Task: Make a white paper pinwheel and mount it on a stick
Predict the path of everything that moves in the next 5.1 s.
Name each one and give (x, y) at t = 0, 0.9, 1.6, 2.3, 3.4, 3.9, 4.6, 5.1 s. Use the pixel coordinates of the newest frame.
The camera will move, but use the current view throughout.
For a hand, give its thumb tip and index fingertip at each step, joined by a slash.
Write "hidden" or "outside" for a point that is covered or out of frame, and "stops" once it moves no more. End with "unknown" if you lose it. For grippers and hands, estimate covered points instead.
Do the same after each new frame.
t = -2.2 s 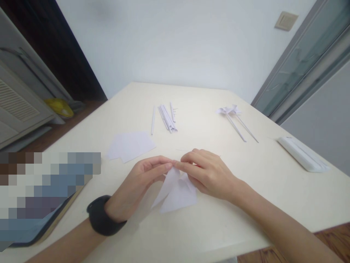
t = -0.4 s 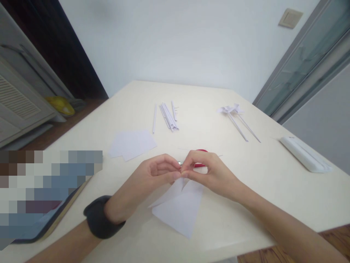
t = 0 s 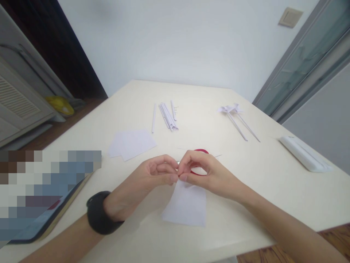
white paper square with diagonal slits: (186, 200) (191, 199) (189, 188) (185, 176) (185, 191) (186, 192) stops
left hand: (182, 177)/(179, 173) (184, 182)/(178, 172) (180, 178)/(170, 172) (165, 159)/(148, 164) (179, 169)/(179, 171) (179, 169)/(181, 175) stops
right hand: (181, 178)/(181, 177) (184, 184)/(183, 181) (185, 177)/(185, 173) (200, 141)/(192, 147) (186, 168)/(186, 164) (188, 168)/(182, 169) (189, 168)/(181, 170) (188, 168)/(181, 172)

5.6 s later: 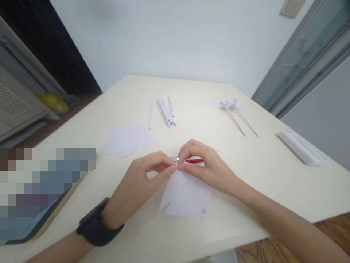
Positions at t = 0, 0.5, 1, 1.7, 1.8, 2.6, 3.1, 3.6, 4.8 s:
white paper square with diagonal slits: (186, 191) (185, 190) (184, 193) (181, 198) (181, 198) (188, 196) (190, 200) (188, 190) (184, 189)
left hand: (176, 168)/(176, 174) (176, 169)/(175, 175) (175, 168)/(176, 174) (178, 169)/(177, 177) (178, 168)/(177, 176) (179, 176)/(178, 177) (181, 184)/(174, 185) (176, 172)/(168, 180) (179, 167)/(177, 170)
right hand: (180, 167)/(180, 168) (180, 168)/(180, 169) (181, 165)/(183, 169) (180, 172)/(182, 172) (180, 171)/(182, 172) (182, 175)/(179, 168) (181, 183)/(179, 178) (187, 158)/(186, 157) (185, 160)/(185, 162)

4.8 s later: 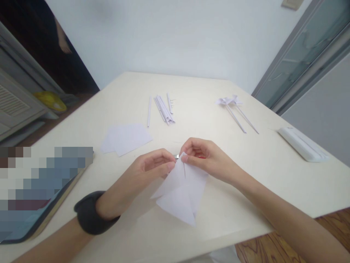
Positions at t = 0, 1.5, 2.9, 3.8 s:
right hand: (183, 158)/(184, 160) (183, 164)/(178, 166) (186, 162)/(178, 165) (180, 166)/(180, 166)

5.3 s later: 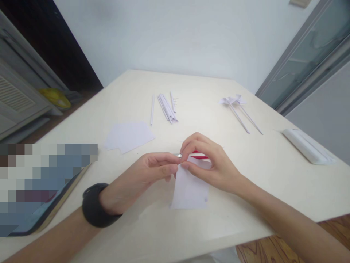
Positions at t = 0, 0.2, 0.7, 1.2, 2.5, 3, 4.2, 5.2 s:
white paper square with diagonal slits: (191, 185) (191, 184) (189, 181) (169, 189) (184, 187) (190, 185) (182, 179) (189, 185)
left hand: (179, 167)/(185, 166) (179, 172)/(181, 171) (180, 174)/(179, 177) (178, 174)/(172, 180) (177, 166)/(176, 171) (179, 169)/(179, 172) (174, 155)/(179, 158) (177, 160)/(178, 162)
right hand: (185, 165)/(184, 165) (183, 168)/(182, 163) (183, 172)/(180, 166) (185, 167)/(184, 161) (183, 180)/(181, 173) (181, 178)/(187, 175) (191, 162)/(188, 153) (192, 152)/(189, 151)

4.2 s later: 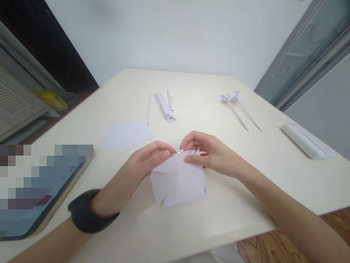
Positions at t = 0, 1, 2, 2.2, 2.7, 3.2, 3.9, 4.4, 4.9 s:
white paper square with diagonal slits: (179, 178) (187, 184) (181, 191) (182, 192) (179, 192) (179, 198) (178, 200) (177, 200) (172, 193)
left hand: (170, 154)/(176, 156) (174, 159)/(175, 161) (178, 164)/(177, 162) (179, 166)/(175, 167) (178, 167)/(174, 169) (177, 166)/(174, 168) (176, 166)/(175, 169) (175, 165)/(174, 166) (173, 164)/(174, 162)
right hand: (188, 160)/(185, 152) (188, 151)/(186, 149) (179, 163)/(181, 163) (179, 162)/(179, 164) (178, 166)/(179, 165) (178, 166)/(181, 167) (179, 166)/(181, 168) (179, 166)/(182, 168) (181, 165)/(182, 165)

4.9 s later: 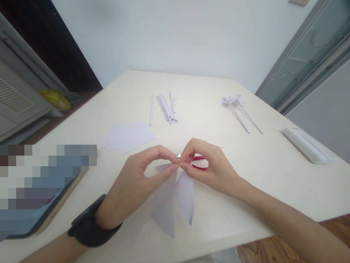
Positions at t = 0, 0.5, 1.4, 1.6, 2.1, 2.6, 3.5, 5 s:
white paper square with diagonal slits: (174, 194) (149, 192) stops
left hand: (175, 165)/(176, 164) (173, 160)/(172, 161) (166, 156)/(167, 158) (166, 157)/(167, 159) (167, 159)/(170, 160) (166, 158)/(167, 159) (168, 160)/(169, 161) (167, 162)/(169, 162)
right hand: (183, 166)/(184, 167) (196, 164)/(191, 155) (187, 163)/(193, 151) (185, 167)/(191, 156) (181, 175)/(184, 156) (182, 170)/(184, 153) (182, 172)/(184, 155) (183, 173)/(187, 157)

